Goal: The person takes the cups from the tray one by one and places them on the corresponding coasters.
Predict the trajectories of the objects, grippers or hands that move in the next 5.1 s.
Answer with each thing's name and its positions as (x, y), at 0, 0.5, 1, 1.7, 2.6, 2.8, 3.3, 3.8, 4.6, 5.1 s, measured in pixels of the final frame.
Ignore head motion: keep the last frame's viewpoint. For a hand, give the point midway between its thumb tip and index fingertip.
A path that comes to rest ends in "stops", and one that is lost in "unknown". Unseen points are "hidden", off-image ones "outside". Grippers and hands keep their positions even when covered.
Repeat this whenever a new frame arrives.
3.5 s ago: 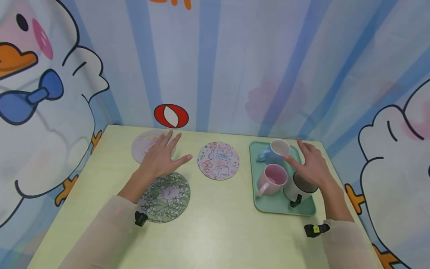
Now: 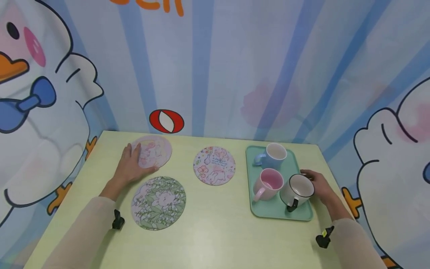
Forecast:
left hand: (153, 154) (153, 154) (156, 155) (159, 158) (162, 162) (165, 168) (178, 184) (176, 197) (172, 206) (170, 207)

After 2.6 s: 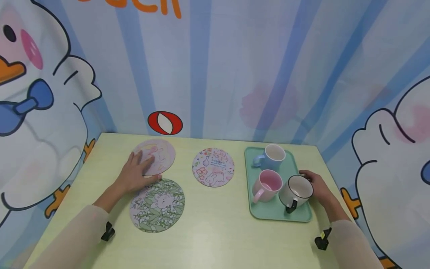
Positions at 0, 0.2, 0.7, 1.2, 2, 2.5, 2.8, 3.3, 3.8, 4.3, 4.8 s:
green floral coaster: (157, 205) (157, 205) (157, 205) (157, 205) (158, 206) (157, 206) (160, 205) (164, 202) (164, 204) (166, 203) (171, 202)
left hand: (161, 164) (164, 170) (177, 186) (174, 199) (171, 208) (169, 209) (171, 207) (179, 204) (170, 207) (170, 207) (175, 205)

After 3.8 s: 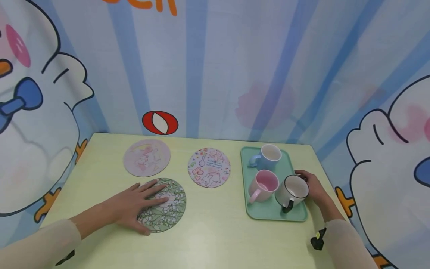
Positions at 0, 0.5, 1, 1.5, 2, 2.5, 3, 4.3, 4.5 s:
green floral coaster: (159, 205) (161, 204) (166, 203) (168, 201) (170, 198) stops
left hand: (165, 209) (165, 208) (171, 206) (172, 204) (174, 201) (185, 196) (207, 179) (219, 172) (219, 172)

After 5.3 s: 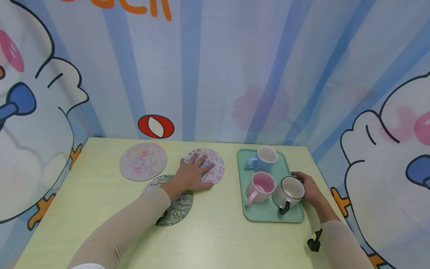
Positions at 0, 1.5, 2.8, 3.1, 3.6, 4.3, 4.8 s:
white coaster with colorful doodles: (204, 167) (197, 162) stops
left hand: (214, 171) (206, 165) (199, 175) (196, 187) (191, 197) unknown

